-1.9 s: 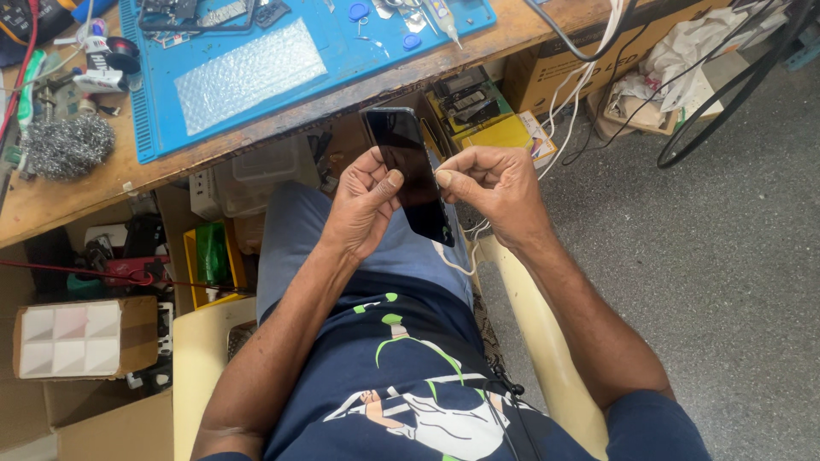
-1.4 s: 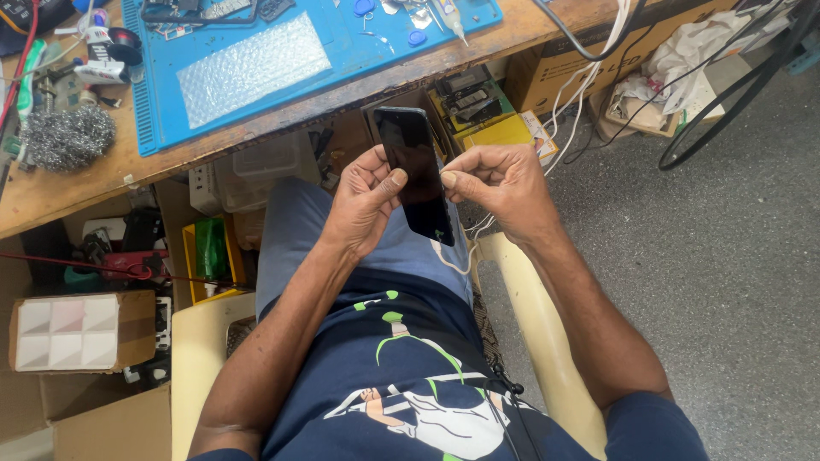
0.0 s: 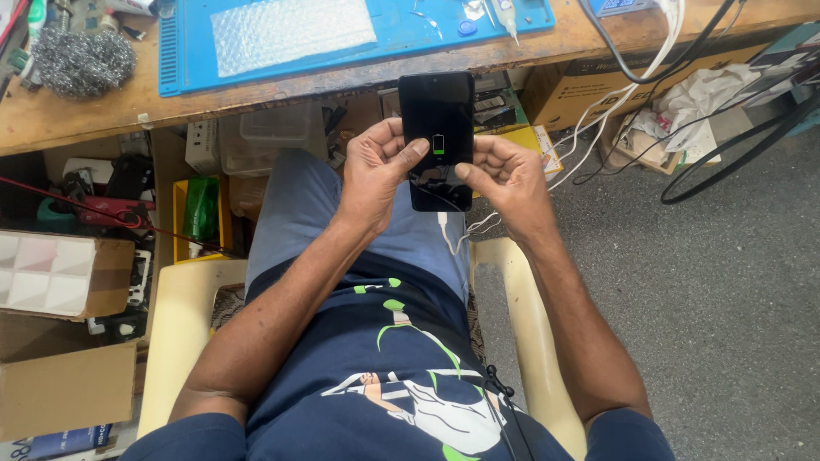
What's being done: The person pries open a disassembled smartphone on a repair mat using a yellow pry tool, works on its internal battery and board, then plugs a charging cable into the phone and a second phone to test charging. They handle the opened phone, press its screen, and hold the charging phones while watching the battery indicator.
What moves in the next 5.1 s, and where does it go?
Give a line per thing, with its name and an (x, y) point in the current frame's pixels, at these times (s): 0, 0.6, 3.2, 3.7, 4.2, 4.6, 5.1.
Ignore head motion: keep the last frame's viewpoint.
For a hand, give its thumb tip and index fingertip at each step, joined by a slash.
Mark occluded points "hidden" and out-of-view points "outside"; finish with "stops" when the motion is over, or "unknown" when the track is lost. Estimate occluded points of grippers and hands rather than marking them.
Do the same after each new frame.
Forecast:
black smartphone with white charging cable: (438, 142) (436, 142) (501, 115) (509, 110) (499, 115) stops
right hand: (459, 169)/(457, 146) (444, 180)/(448, 153) (479, 145)/(483, 137) (486, 140)/(489, 130) (482, 141)/(484, 134) stops

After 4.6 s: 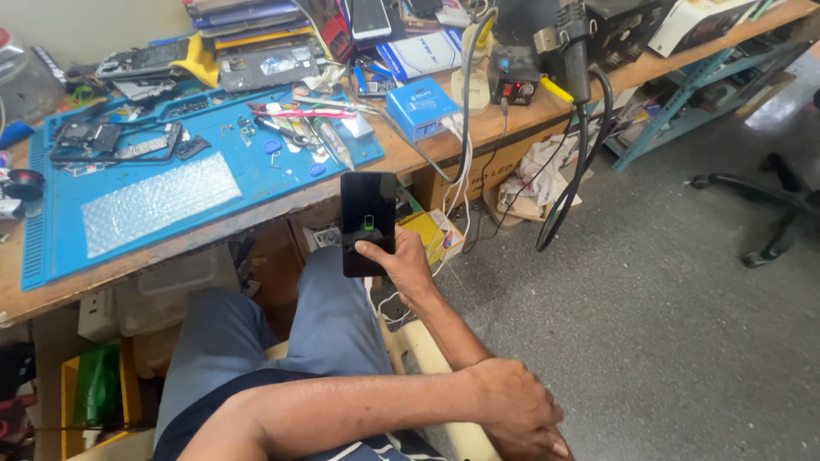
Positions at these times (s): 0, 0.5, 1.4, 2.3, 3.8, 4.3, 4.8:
left hand: (560, 452)/(540, 425) (564, 449)/(549, 417) (564, 447)/(552, 414) (551, 437)/(542, 412) (557, 442)/(540, 412) (552, 437)/(540, 411) (560, 445)/(541, 415)

